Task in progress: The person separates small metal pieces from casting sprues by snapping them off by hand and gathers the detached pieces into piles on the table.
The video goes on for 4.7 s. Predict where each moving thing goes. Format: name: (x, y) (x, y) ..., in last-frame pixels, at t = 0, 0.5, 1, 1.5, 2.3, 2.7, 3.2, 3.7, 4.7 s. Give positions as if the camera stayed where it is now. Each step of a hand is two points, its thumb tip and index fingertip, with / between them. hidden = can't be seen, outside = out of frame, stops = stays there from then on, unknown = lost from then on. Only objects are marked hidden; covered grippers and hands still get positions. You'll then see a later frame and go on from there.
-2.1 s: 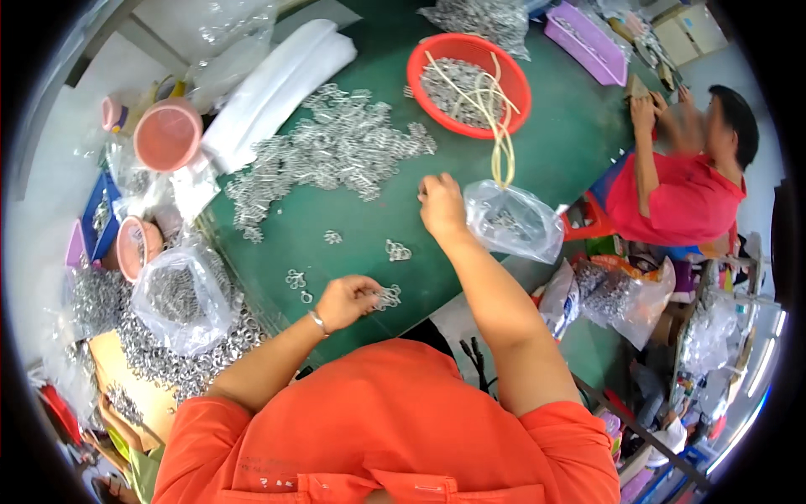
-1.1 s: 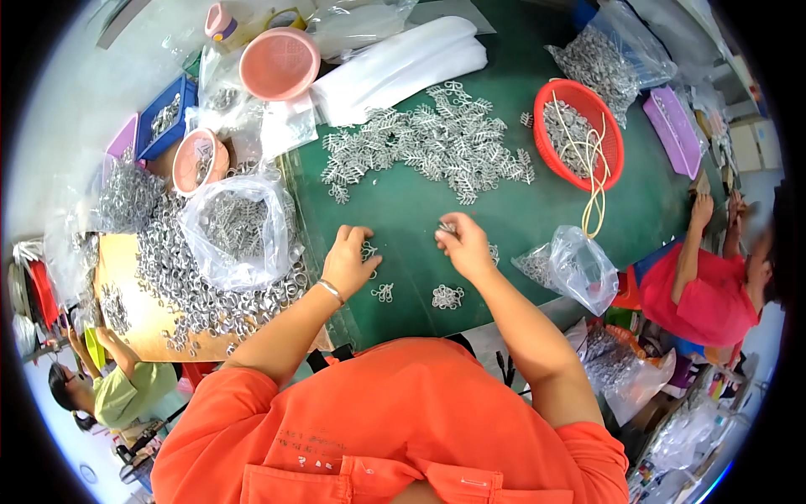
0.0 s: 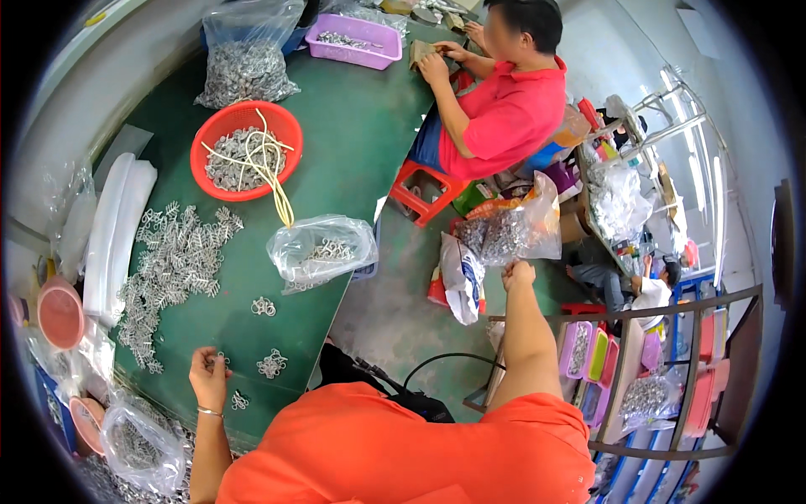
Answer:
left hand: (219, 356)/(216, 353) (221, 371)/(216, 365) (210, 395)/(209, 391) (216, 391)/(212, 388) (217, 374)/(207, 377) (218, 359)/(213, 357) (238, 363)/(231, 355) (236, 368)/(230, 362) (256, 401)/(238, 394)
right hand: (518, 257)/(524, 255) (396, 208)/(394, 198) (234, 355)/(228, 347) (221, 310)/(213, 296) (222, 311)/(213, 292) (223, 352)/(218, 345) (263, 345)/(259, 344) (262, 324)/(252, 322) (288, 342)/(282, 335)

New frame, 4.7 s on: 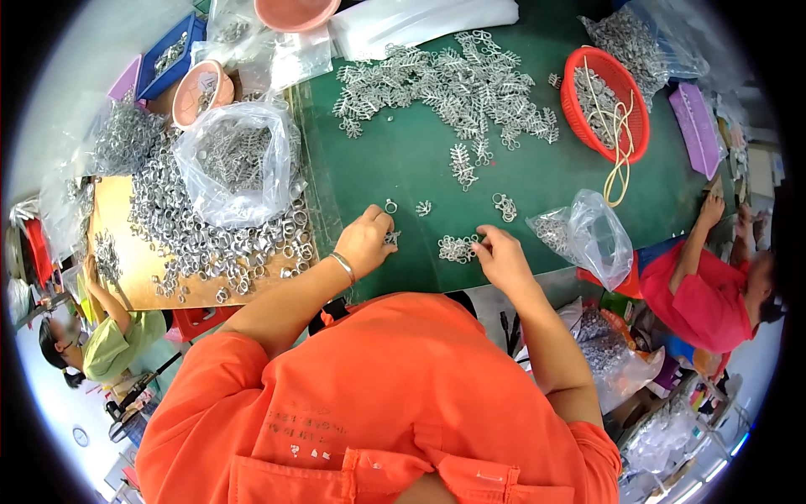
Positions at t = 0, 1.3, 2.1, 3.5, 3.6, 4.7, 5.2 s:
handful of leaf-shaped metal pieces: hidden hidden hidden (435, 177) (428, 171) (402, 157) (432, 151)
left hand: (393, 247)/(388, 227) (394, 215)/(391, 208) (404, 200)/(402, 194) (432, 184)/(431, 168) (433, 172)/(433, 163) (428, 168)/(414, 164) (438, 156)/(434, 143)
right hand: (476, 246)/(477, 235) (431, 217)/(441, 207) (474, 165)/(478, 144) (466, 196)/(475, 176) (468, 202)/(478, 183) (464, 157)/(467, 152) (486, 136)/(489, 122)

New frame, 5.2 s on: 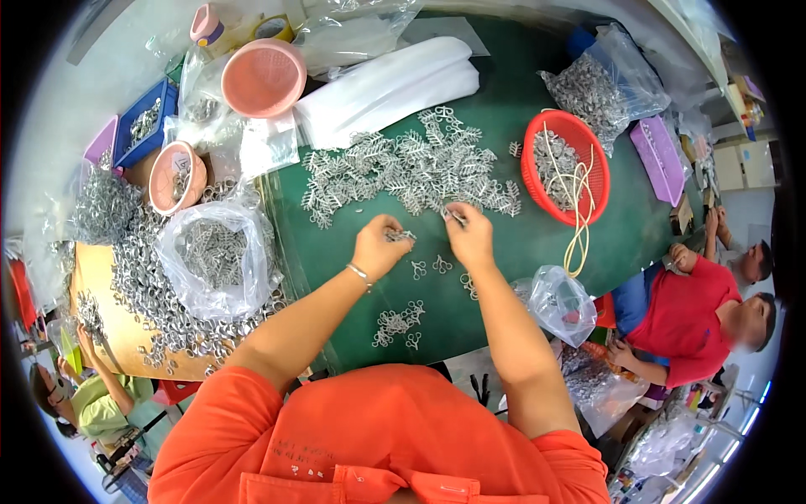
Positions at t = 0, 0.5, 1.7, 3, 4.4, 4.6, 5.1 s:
handful of leaf-shaped metal pieces: (398, 236) (371, 270) (298, 254) hidden hidden hidden hidden
left hand: (403, 240)/(400, 228) (362, 234)/(384, 234) (302, 263)/(300, 253) (294, 217)/(282, 177) (216, 244)/(203, 229) (316, 201)/(308, 179) (378, 202)/(373, 184)
right hand: (448, 216)/(451, 202) (372, 277)/(372, 259) (399, 251)/(411, 237) (592, 393)/(594, 394) (449, 310)/(449, 304) (441, 266)/(443, 256) (451, 182)/(474, 164)

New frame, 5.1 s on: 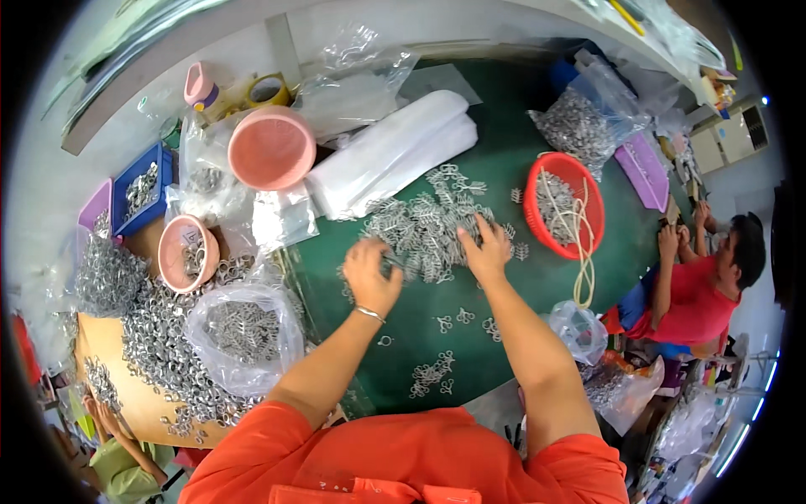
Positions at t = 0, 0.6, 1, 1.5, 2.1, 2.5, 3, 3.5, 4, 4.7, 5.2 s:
heap of silver leaf-shaped metal castings: (426, 231) (416, 267) (414, 269) stops
clover-shaped metal piece: hidden hidden hidden (479, 236) (508, 275) (522, 294) stops
left hand: (394, 267)/(388, 250) (375, 235)/(364, 216) (379, 266)/(376, 258) (375, 258)/(373, 250) (372, 255)/(369, 248) (358, 260)/(352, 246) (421, 402)/(421, 372) (407, 352)/(403, 342) (388, 347)/(391, 343) (369, 324)/(368, 316) (391, 346)/(391, 333)
right hand: (458, 236)/(476, 215) (446, 192)/(453, 174) (442, 194)/(449, 190) (480, 233)/(482, 229) (518, 301)/(518, 290) (489, 337)/(490, 330) (441, 400)/(431, 376) (453, 345)/(453, 337) (464, 314)/(469, 303) (464, 327)/(460, 319) (416, 341)/(413, 325)

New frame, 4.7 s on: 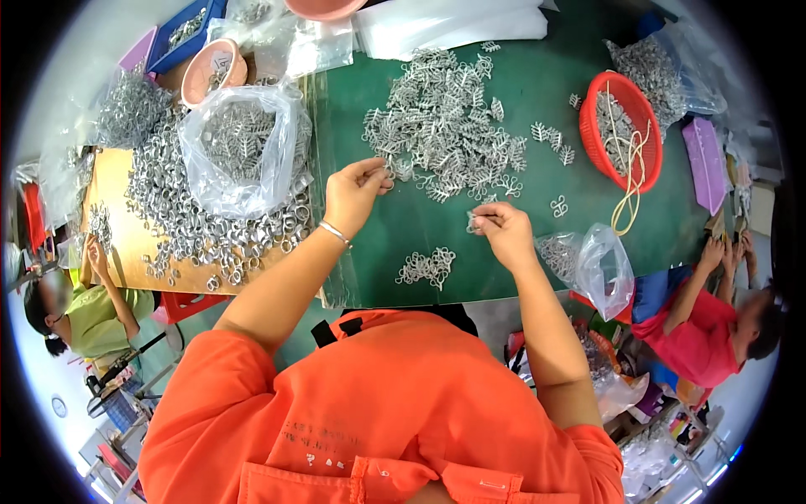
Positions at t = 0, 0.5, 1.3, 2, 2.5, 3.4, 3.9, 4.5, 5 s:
leaf-shaped metal piece: (374, 179) (374, 179) (374, 179) (374, 179) (351, 190) (399, 196) hidden hidden hidden
bunch of leaf-shaped metal pieces: hidden hidden hidden hidden (463, 207) (489, 210) (506, 213) (470, 211) (464, 217)
left hand: (382, 169)/(384, 162) (398, 198)/(403, 187) (410, 200)/(417, 196) (389, 219)/(395, 214) (370, 192)/(364, 178) (406, 183)/(407, 179) (430, 171)/(434, 155) (441, 192)/(442, 171) (411, 183)/(412, 190)
right hand: (485, 215)/(484, 205) (427, 201)/(430, 181) (436, 217)/(441, 210) (403, 232)/(403, 222) (465, 195)/(451, 190) (458, 201)/(461, 183) (512, 189)/(501, 173) (465, 181)/(460, 183) (467, 186)/(455, 192)

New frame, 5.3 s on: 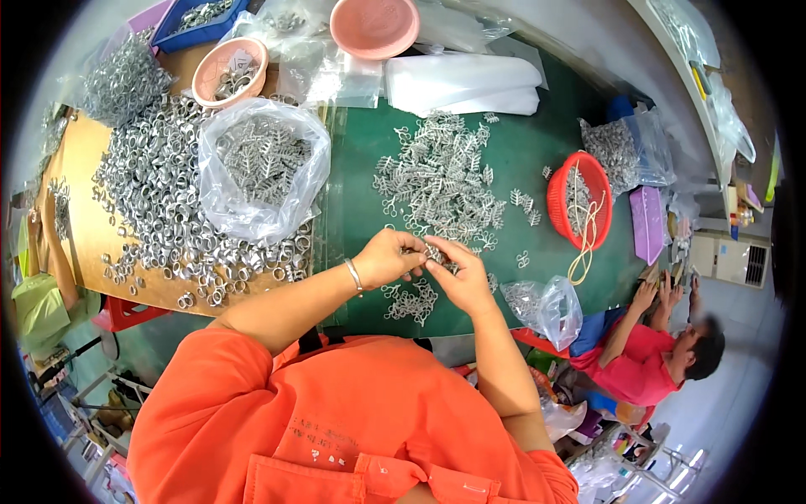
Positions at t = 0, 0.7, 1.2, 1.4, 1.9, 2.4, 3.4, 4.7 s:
bunch of leaf-shaped metal pieces: (435, 255) (384, 265) (321, 225) hidden hidden hidden hidden hidden
left hand: (426, 254)/(425, 253) (402, 254)/(395, 257) (324, 199)/(335, 197) (289, 143)/(272, 119) (349, 227)/(351, 220) (405, 243)/(409, 231) (442, 231)/(448, 221) (442, 225)/(441, 218)
right hand: (429, 261)/(434, 238) (450, 248)/(444, 246) (447, 252)/(449, 240) (420, 270)/(420, 263) (450, 281)/(453, 279) (471, 256)/(477, 249) (511, 242)/(506, 236) (498, 247)/(496, 236)

